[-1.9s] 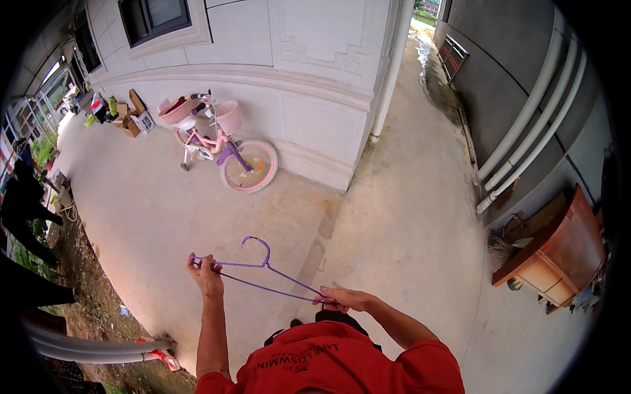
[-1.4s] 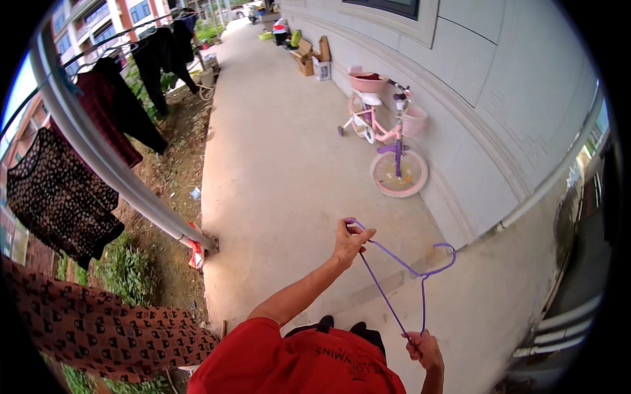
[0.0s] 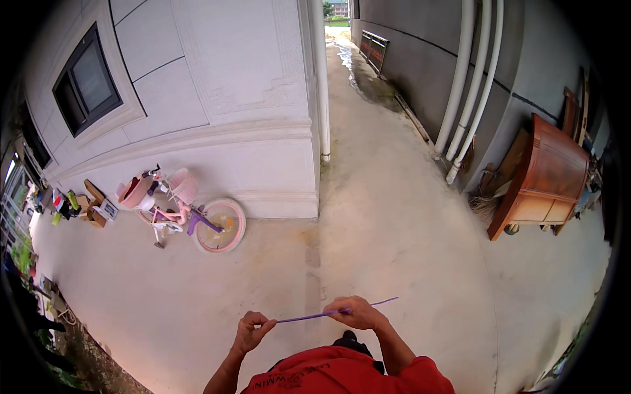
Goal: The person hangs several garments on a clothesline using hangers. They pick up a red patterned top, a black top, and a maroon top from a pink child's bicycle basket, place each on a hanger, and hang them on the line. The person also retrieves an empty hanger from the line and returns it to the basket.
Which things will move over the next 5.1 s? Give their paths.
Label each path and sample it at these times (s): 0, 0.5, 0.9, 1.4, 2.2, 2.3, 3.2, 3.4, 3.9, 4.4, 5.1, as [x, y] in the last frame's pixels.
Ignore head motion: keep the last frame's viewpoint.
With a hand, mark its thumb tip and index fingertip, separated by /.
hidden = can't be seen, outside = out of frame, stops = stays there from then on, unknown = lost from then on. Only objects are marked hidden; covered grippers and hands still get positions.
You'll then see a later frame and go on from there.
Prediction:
purple wire hanger: [327, 314] [410, 259] [396, 243] [371, 230] [421, 241] [427, 243] [437, 196] [443, 197] [452, 210] [434, 229] [415, 228]
left hand: [274, 322]/[269, 325] [290, 273]/[289, 268] [254, 274]/[254, 274] [254, 267]/[253, 268] [376, 230]/[377, 233] [384, 229]/[383, 234] [404, 193]/[403, 204] [409, 199]/[410, 205] [429, 226]/[424, 225] [410, 234]/[408, 232] [380, 241]/[373, 239]
right hand: [330, 313]/[326, 310] [413, 259]/[411, 262] [413, 240]/[408, 241] [381, 228]/[378, 230] [425, 239]/[424, 241] [431, 238]/[429, 241] [441, 194]/[441, 194] [446, 192]/[446, 191] [454, 205]/[454, 203] [462, 225]/[461, 223] [415, 227]/[406, 220]

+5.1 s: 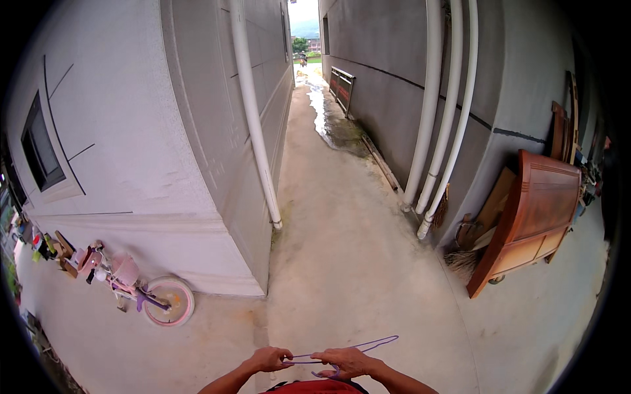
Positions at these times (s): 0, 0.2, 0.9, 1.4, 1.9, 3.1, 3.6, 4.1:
purple wire hanger: [335, 358] [326, 362] [317, 370] [336, 357] [317, 365] [202, 342] [241, 327] [262, 330]
left hand: [293, 365]/[290, 359] [286, 372]/[284, 363] [270, 372]/[269, 369] [296, 340]/[269, 333] [269, 355]/[246, 354] [180, 393]/[182, 393] [206, 364]/[208, 364] [218, 356]/[221, 356]
right hand: [324, 370]/[315, 358] [309, 376]/[297, 367] [317, 372]/[305, 369] [341, 356]/[331, 353] [319, 362]/[312, 361] [209, 346]/[203, 340] [245, 336]/[241, 329] [263, 333]/[259, 328]

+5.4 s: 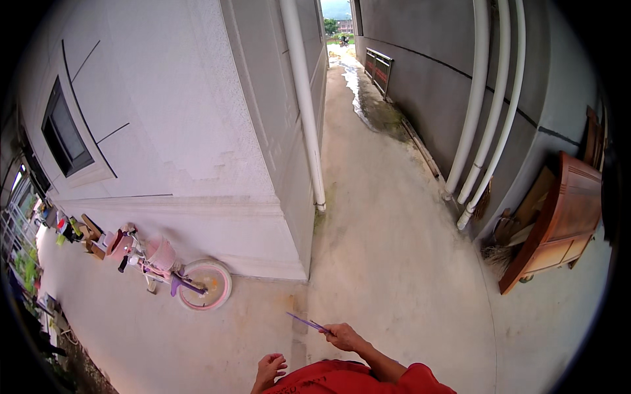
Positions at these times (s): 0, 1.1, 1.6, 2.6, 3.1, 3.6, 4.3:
purple wire hanger: [322, 329] [301, 346] [329, 340] [319, 338] [275, 356] [262, 358] [281, 346]
left hand: [282, 358]/[281, 356] [256, 364]/[257, 361] [293, 361]/[290, 358] [303, 365]/[302, 360] [263, 373]/[262, 369] [257, 357]/[253, 348] [261, 354]/[256, 346]
right hand: [325, 334]/[320, 331] [300, 349]/[295, 346] [328, 343]/[323, 340] [318, 342]/[313, 337] [274, 359]/[270, 355] [266, 361]/[258, 355] [266, 339]/[269, 336]

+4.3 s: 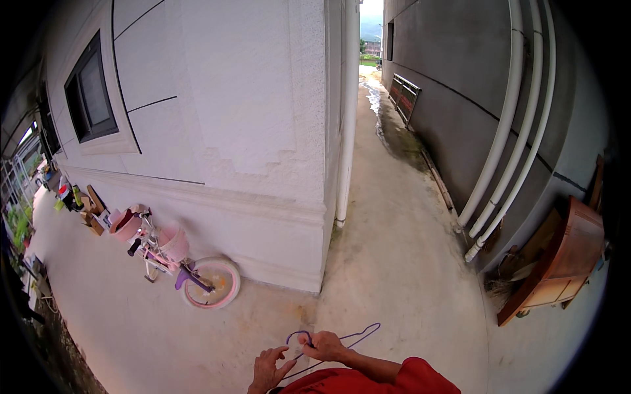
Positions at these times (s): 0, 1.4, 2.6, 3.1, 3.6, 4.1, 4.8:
purple wire hanger: [317, 355] [217, 372] [116, 357] [81, 340] [53, 329] hidden hidden
left hand: [294, 362]/[288, 354] outside/[202, 392] [128, 383]/[135, 387] [89, 364]/[94, 368] [61, 349]/[65, 353] unknown
right hand: [303, 347]/[305, 344] [195, 373]/[197, 370] [106, 357]/[107, 355] [73, 334]/[70, 331] [49, 302]/[49, 303] unknown

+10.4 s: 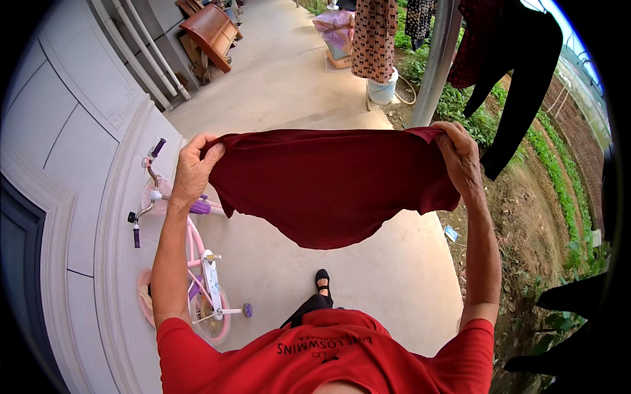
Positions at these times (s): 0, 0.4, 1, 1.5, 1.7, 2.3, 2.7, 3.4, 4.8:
maroon printed top: [330, 182] [340, 193] [300, 129] [340, 98] [367, 121] [386, 102] [403, 156] [375, 184] [349, 125]
left hand: [223, 145]/[225, 145] [302, 227]/[303, 226] [290, 100]/[299, 95] [295, 100]/[299, 87] [351, 164]/[351, 157] [374, 171]/[375, 155] [365, 182]/[368, 177] [325, 176]/[325, 173] [289, 115]/[287, 112]
right hand: [440, 136]/[436, 127] [395, 236]/[397, 235] [361, 224]/[353, 208] [347, 89]/[342, 89] [366, 85]/[362, 85] [411, 116]/[407, 113] [431, 126]/[425, 119] [428, 183]/[426, 179] [432, 133]/[433, 131]

